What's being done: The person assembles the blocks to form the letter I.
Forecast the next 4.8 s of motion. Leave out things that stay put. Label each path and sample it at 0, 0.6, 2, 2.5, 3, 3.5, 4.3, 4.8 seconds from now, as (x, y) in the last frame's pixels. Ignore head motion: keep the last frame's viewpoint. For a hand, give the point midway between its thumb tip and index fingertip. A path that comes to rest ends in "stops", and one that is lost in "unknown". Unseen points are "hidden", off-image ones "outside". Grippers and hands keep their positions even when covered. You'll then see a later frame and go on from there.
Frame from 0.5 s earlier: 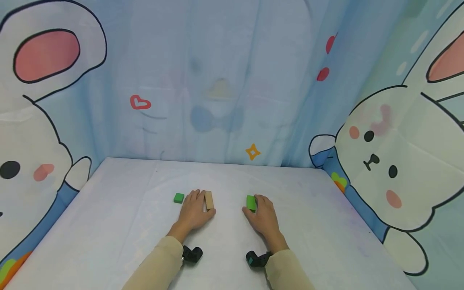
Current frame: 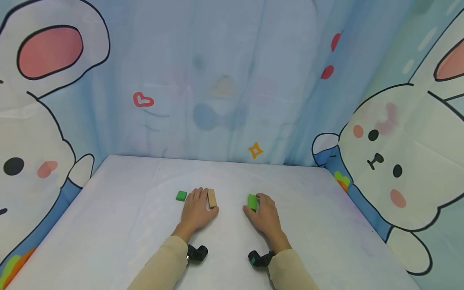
light green rectangular block: (252, 201) (250, 203) (241, 209) (239, 212) (235, 218) (229, 223) (224, 229) (223, 233)
right hand: (264, 199) (261, 200) (253, 205) (251, 208) (246, 214) (240, 219) (234, 226) (233, 229)

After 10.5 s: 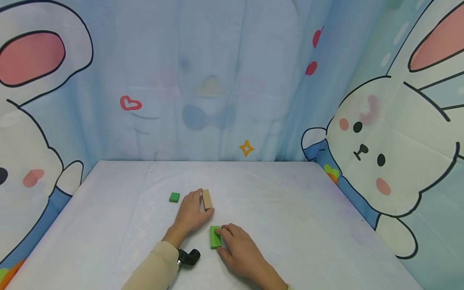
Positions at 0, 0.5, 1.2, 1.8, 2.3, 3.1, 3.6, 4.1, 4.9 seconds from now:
natural wood rectangular block: (207, 199) (209, 203) (212, 207) (212, 208) (213, 209) (213, 212) stops
left hand: (220, 197) (223, 200) (226, 204) (226, 205) (227, 207) stops

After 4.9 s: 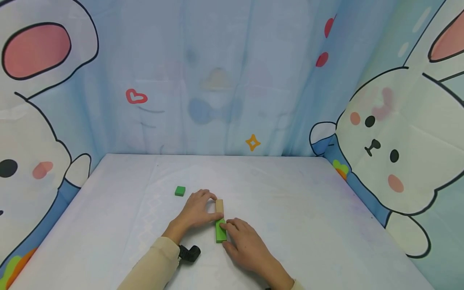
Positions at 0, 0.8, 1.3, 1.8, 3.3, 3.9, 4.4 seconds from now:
left hand: (233, 205) (231, 203) (229, 201) (226, 200) (197, 193) (191, 189) (186, 189)
right hand: (235, 231) (235, 230) (232, 227) (234, 218) stops

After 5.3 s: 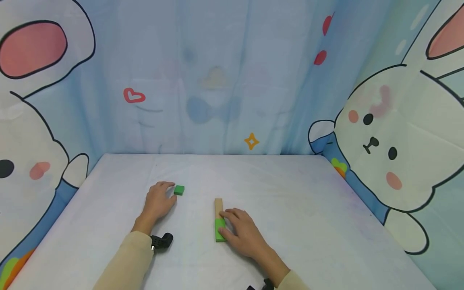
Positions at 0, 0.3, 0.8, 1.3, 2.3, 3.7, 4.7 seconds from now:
small green square block: (179, 190) (179, 190) (180, 191) (180, 190) (187, 186) (199, 185) (208, 182)
left hand: (189, 188) (191, 188) (192, 189) (193, 188) (199, 185) (211, 184) (220, 181)

